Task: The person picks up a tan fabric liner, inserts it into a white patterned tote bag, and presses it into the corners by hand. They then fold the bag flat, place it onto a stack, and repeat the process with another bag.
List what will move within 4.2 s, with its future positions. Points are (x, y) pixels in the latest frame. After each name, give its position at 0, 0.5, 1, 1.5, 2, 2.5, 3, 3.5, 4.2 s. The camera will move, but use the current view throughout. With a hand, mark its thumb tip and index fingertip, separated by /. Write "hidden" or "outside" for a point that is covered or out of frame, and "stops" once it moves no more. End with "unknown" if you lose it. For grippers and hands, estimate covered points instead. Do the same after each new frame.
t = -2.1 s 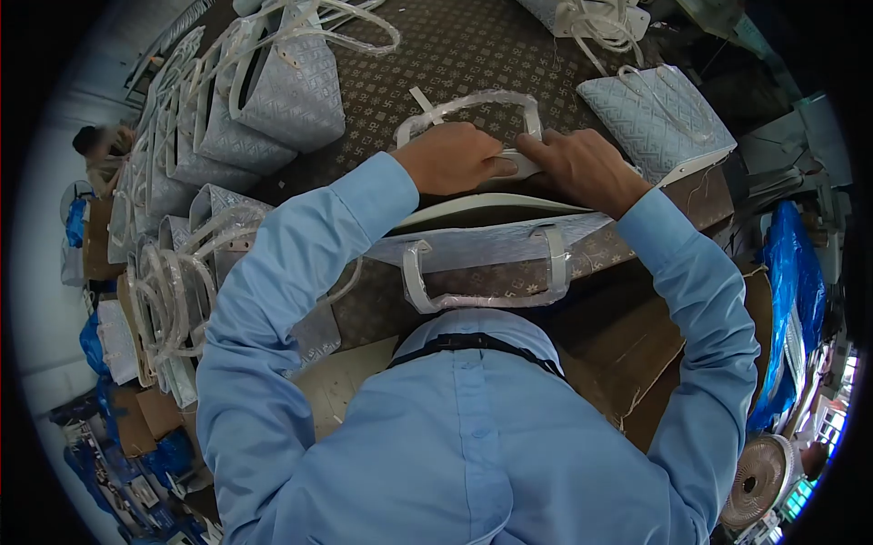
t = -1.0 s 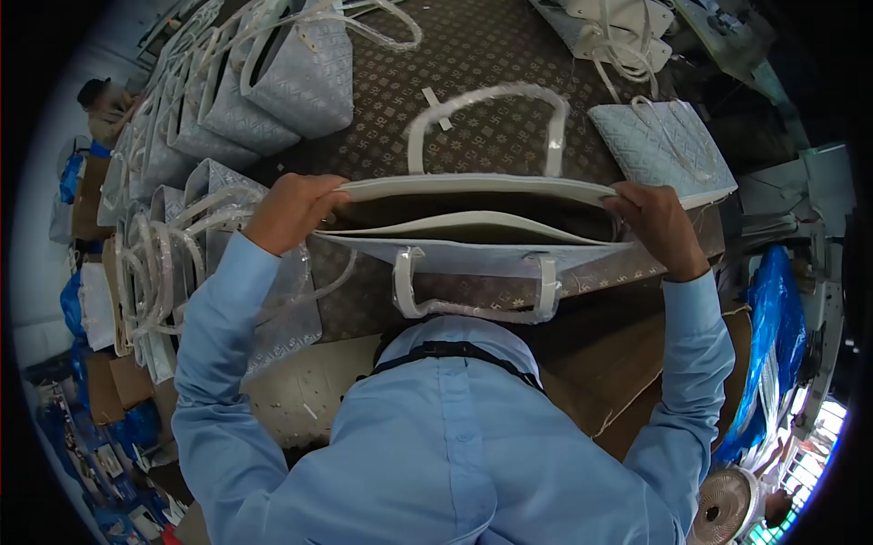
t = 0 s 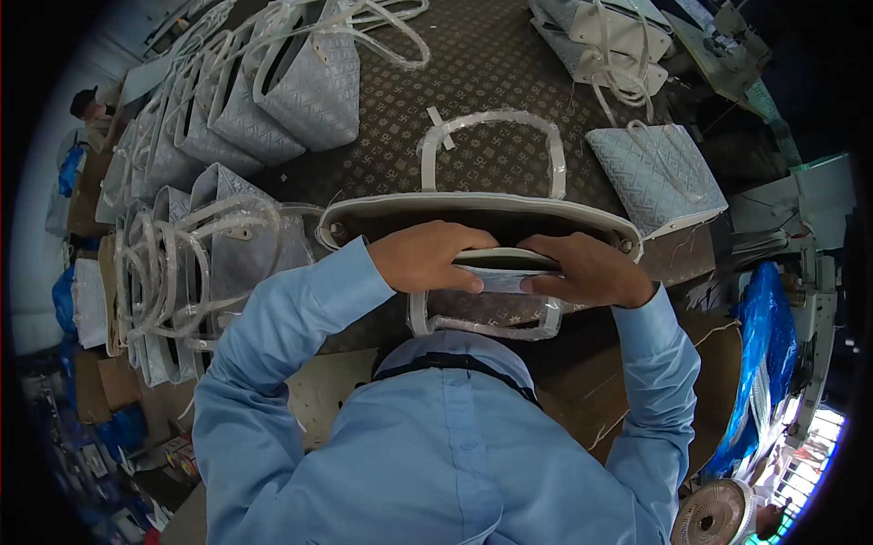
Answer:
white patterned tote bag: (480, 243) (474, 251) (475, 267) (492, 250) (510, 258) (483, 260) (466, 260) (457, 264) (452, 258)
left hand: (485, 295)/(493, 257) (475, 296)/(467, 282) (463, 309)/(451, 299) (527, 293)/(514, 285) (536, 304)/(561, 281) (401, 300)/(408, 254) (415, 291)/(441, 277) (422, 313)/(424, 294) (345, 288)/(341, 271)
right hand: (528, 286)/(525, 255) (518, 294)/(496, 271) (521, 310)/(507, 292) (632, 282)/(644, 247) (614, 289)/(631, 253) (596, 296)/(597, 271) (475, 296)/(471, 279) (469, 309)/(446, 281) (577, 260)/(589, 248)

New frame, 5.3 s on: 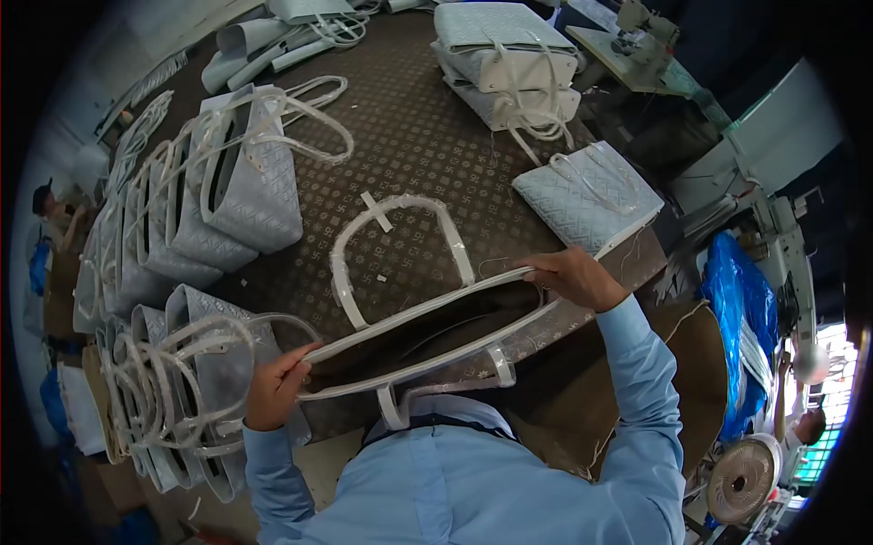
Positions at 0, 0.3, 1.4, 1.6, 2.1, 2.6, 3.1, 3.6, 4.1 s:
white patterned tote bag: (430, 341) (431, 341) (451, 251) (450, 254) (591, 107) (566, 138) (592, 171) (573, 156) (568, 154)
left hand: (308, 360)/(316, 342) (296, 379)/(316, 349) (397, 315)/(401, 307) (385, 316)/(393, 307) (552, 177)/(548, 162) (556, 179)/(530, 190) (588, 227)/(569, 221) (559, 184)/(553, 201) (476, 312)/(478, 318)
right hand: (531, 275)/(514, 254) (548, 268)/(518, 271) (515, 295)/(511, 303) (517, 293)/(512, 301) (699, 160)/(688, 170) (628, 184)/(637, 174) (658, 225)/(657, 223) (625, 206)/(627, 200) (596, 255)/(605, 239)

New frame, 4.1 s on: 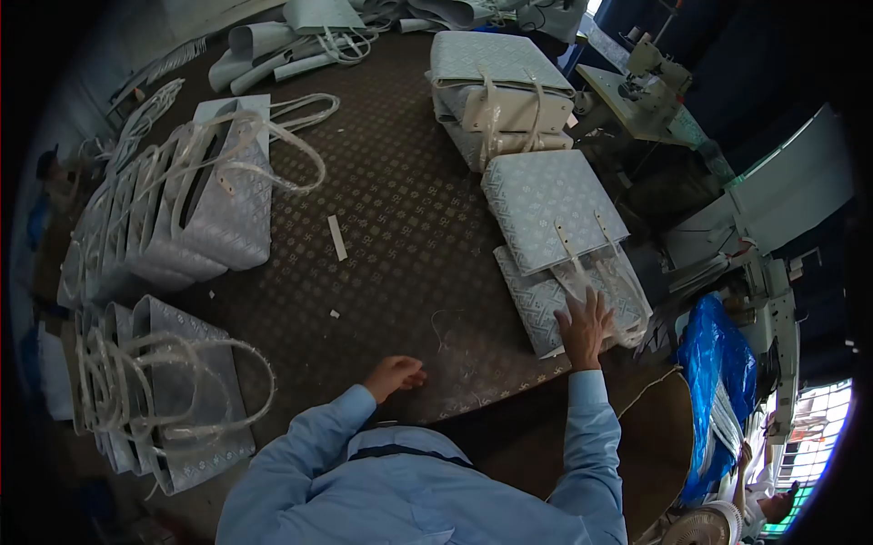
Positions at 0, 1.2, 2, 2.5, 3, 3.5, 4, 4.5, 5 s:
white patterned tote bag: (191, 395) (190, 402) (365, 336) (361, 319) (362, 336) stops
left hand: (419, 364)/(422, 369) (139, 482)/(139, 472) (309, 452)/(279, 401) (258, 378)/(273, 374) (251, 407)/(286, 419) (171, 490)/(186, 497) (117, 482)/(122, 477) (85, 447)/(84, 440) (80, 439)/(74, 431)
right hand: (554, 321)/(568, 304) (203, 461)/(195, 438) (442, 376)/(440, 363) (434, 370)/(431, 355) (387, 395)/(408, 373) (133, 500)/(127, 481) (129, 509)/(124, 503) (80, 447)/(69, 436) (44, 396)/(49, 394)

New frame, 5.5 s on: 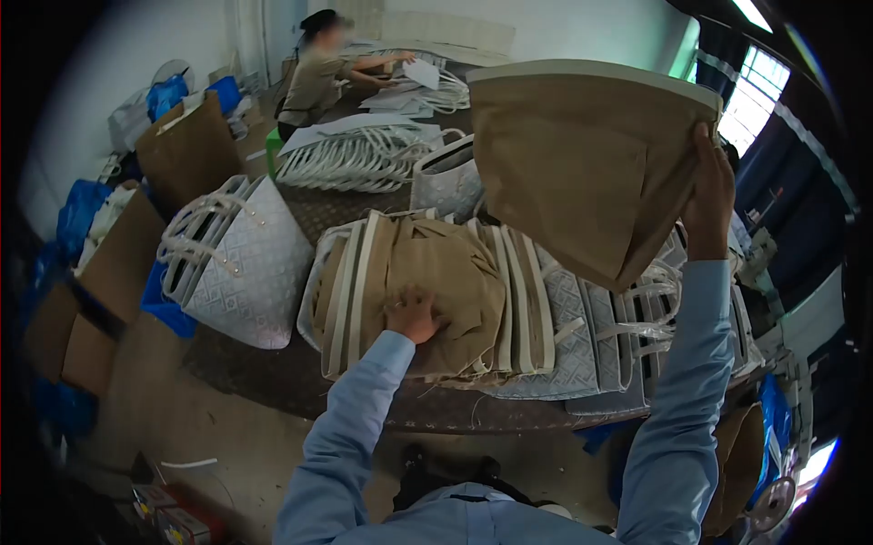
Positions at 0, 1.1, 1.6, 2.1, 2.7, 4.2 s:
white patterned tote bag: (713, 336) (713, 336) (713, 336) (716, 336) (723, 332) (737, 359)
tan fabric liner: (589, 163) (703, 453) (754, 435) (753, 413) (749, 392) (723, 342)
left hand: (444, 323)/(428, 290) (741, 458)/(741, 444) (759, 373)/(754, 367) (740, 370)/(741, 366) (743, 361)/(742, 356) (736, 342)/(739, 337)
right hand: (704, 125)/(683, 119) (749, 478)/(748, 449) (767, 464)/(769, 460) (766, 405)/(764, 404) (764, 389)/(761, 389) (759, 349)/(753, 342)

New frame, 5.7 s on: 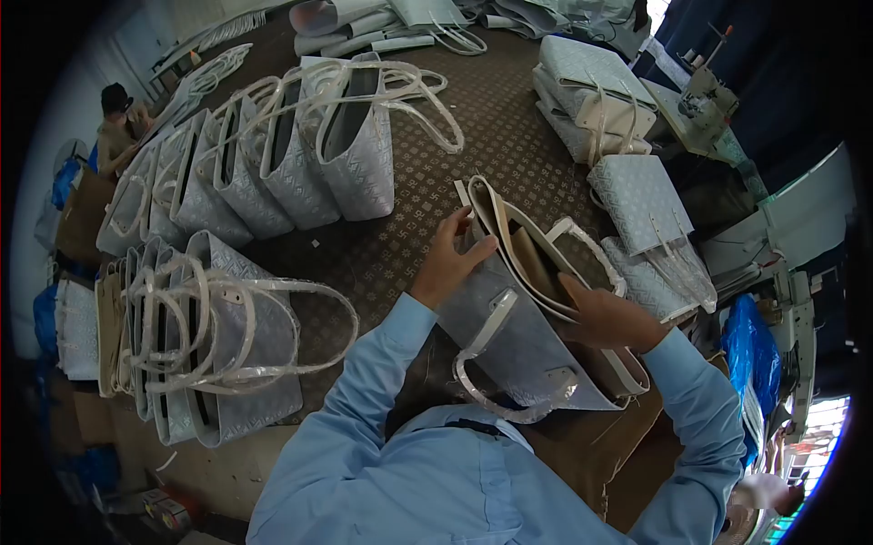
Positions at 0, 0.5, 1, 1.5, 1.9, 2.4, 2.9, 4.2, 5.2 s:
white patterned tote bag: (525, 327) (509, 339) (520, 338) (517, 331) (513, 339) (523, 352) (533, 361) (471, 329) (504, 314)
tan fabric liner: (543, 272) (499, 292) (494, 310) (490, 312) (483, 321) (483, 329) (481, 332) (444, 312) (510, 304)
left hand: (493, 244)/(468, 210) (473, 295)/(457, 256) (471, 317)/(461, 274) (470, 315)/(463, 270) (466, 308)/(456, 280) (457, 320)/(458, 300) (453, 312)/(444, 317) (382, 263)/(388, 255) (557, 359)/(556, 349)
right hand: (564, 331)/(561, 278) (507, 302)/(504, 283) (505, 321)/(514, 317) (505, 321)/(511, 317) (494, 330)/(500, 320) (482, 336)/(489, 339) (467, 341)/(473, 344) (573, 389)/(619, 316) (552, 380)/(580, 321)

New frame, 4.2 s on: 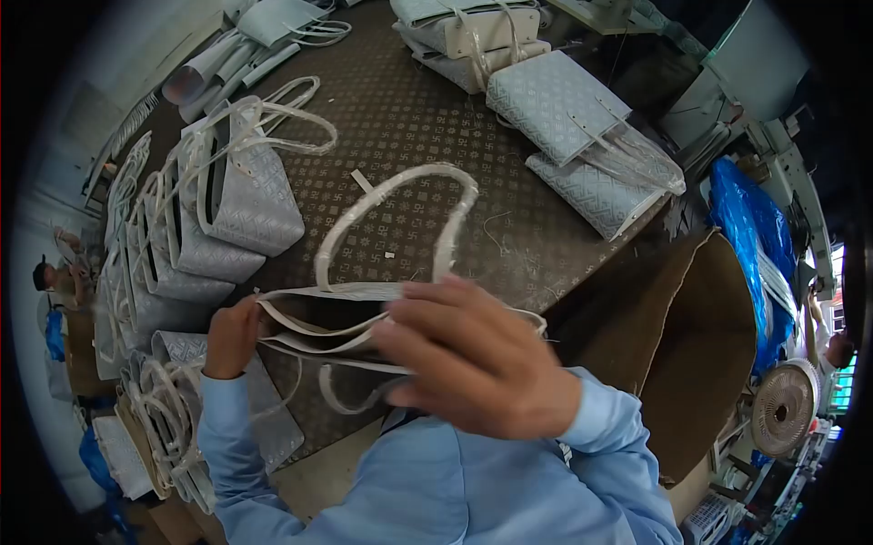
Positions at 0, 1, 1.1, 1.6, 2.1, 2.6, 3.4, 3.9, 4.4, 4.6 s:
white patterned tote bag: (375, 327) (380, 309) (379, 309) (385, 311) (386, 309) (382, 306) (366, 317) stops
tan fabric liner: (341, 322) (362, 303) (361, 306) (366, 308) (366, 308) (369, 306) (356, 320) stops
left hand: (261, 306)/(267, 295) (456, 335)/(446, 327) (452, 326)/(447, 318) (452, 329)/(446, 321) (454, 332)/(459, 321) (460, 343)/(465, 329) (467, 349)/(464, 339) (493, 358)/(474, 340) (495, 339)/(472, 332) (487, 331)/(469, 325)
right hand: (399, 401)/(385, 314) (468, 356)/(479, 278) (462, 358)/(474, 283) (461, 359)/(473, 284) (474, 363)/(497, 290) (480, 351)/(494, 308) (486, 330)/(487, 290) (481, 327)/(462, 263) (487, 297)/(457, 297) (489, 304)/(471, 308)

